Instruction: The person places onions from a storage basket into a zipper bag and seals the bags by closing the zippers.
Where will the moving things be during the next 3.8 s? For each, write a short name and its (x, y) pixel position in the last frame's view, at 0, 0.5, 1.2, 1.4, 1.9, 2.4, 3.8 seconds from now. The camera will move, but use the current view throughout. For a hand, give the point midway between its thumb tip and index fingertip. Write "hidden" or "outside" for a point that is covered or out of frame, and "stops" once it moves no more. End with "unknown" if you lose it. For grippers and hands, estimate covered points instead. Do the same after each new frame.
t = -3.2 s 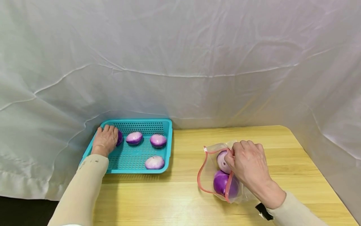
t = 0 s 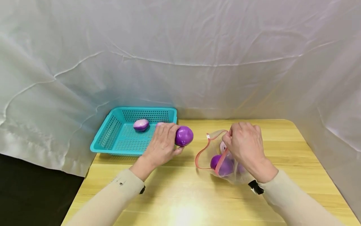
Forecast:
dark purple onion: (184, 136) (204, 148) (218, 149) (219, 148) (222, 137) stops
left hand: (182, 137) (202, 148) (219, 143) (219, 142) (221, 156) (206, 146) (148, 136)

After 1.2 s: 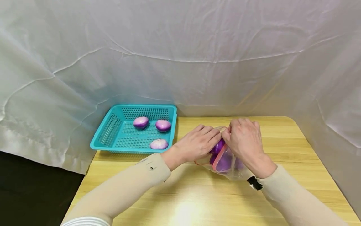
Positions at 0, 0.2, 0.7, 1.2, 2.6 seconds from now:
dark purple onion: (218, 146) (219, 145) (222, 134) stops
left hand: (219, 140) (219, 139) (221, 153) (206, 144) (148, 134)

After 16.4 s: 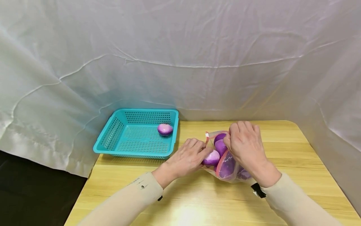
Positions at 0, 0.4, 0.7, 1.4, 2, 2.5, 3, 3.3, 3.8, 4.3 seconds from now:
purple and white onion: (222, 147) (222, 147) (222, 147) (222, 147) (231, 139) (230, 144) (225, 146) (226, 146) (223, 146) (222, 147)
purple and white onion: (211, 158) (212, 158) (215, 156) (214, 157) (223, 150) (220, 151) (214, 153) (210, 150) (208, 151) (207, 152)
left hand: (209, 157) (211, 156) (209, 154) (202, 151) (204, 144) (202, 143) (196, 147) (193, 143) (191, 144) (189, 145)
right hand: (234, 136) (233, 136) (236, 134) (239, 133) (246, 139) (243, 139) (239, 136) stops

